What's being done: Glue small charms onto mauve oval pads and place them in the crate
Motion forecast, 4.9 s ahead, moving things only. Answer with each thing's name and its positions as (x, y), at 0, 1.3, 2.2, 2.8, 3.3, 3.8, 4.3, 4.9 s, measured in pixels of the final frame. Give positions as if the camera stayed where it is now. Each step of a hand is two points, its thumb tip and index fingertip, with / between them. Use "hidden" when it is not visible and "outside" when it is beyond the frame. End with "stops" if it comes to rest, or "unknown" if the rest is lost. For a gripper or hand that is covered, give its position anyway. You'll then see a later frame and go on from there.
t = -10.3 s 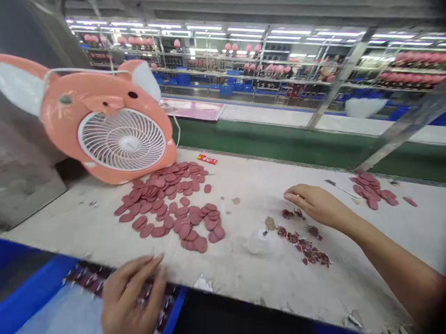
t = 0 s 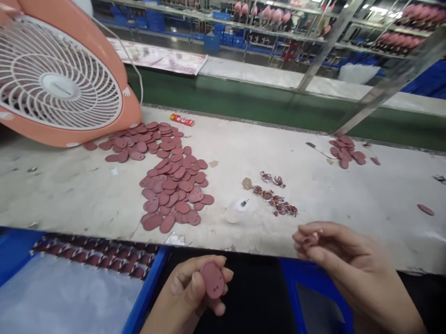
mauve oval pad: (213, 279) (187, 318) (193, 309) (183, 316) (186, 308) (189, 301) (198, 294) (188, 290)
small brown and white charm: (309, 241) (184, 320) (189, 313) (187, 331) (192, 319) (196, 309) (199, 300) (191, 285)
left hand: (208, 267)/(224, 262) (205, 282)/(215, 312) (206, 285)/(216, 303) (208, 292)/(221, 304) unknown
right hand: (304, 243)/(300, 226) (218, 312)/(195, 305) (218, 308)/(200, 306) (220, 327)/(207, 319) unknown

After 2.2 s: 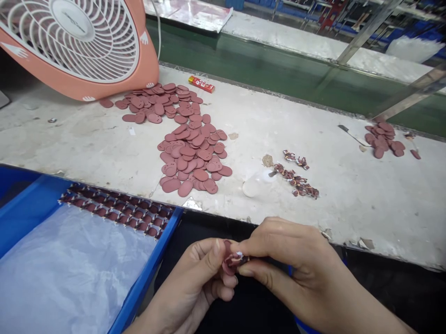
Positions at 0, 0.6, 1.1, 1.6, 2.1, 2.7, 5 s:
mauve oval pad: (229, 258) (227, 261) (228, 255) (228, 250) (230, 247) (216, 243) (46, 215)
small brown and white charm: (237, 259) (235, 275) (235, 265) (235, 258) (235, 252) (220, 240) (47, 214)
right hand: (242, 264)/(227, 260) (245, 280)/(233, 271) unknown

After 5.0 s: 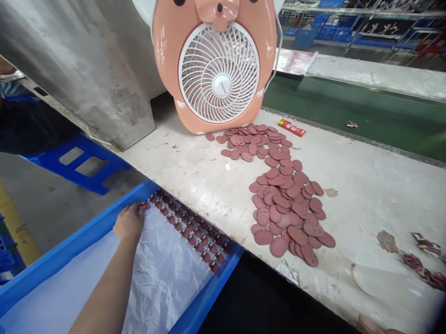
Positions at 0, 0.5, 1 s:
mauve oval pad: (141, 207) (141, 210) (160, 206)
small brown and white charm: (142, 206) (141, 209) (160, 204)
left hand: (146, 208)/(141, 204) (146, 208)/(141, 204) (210, 236)/(203, 224)

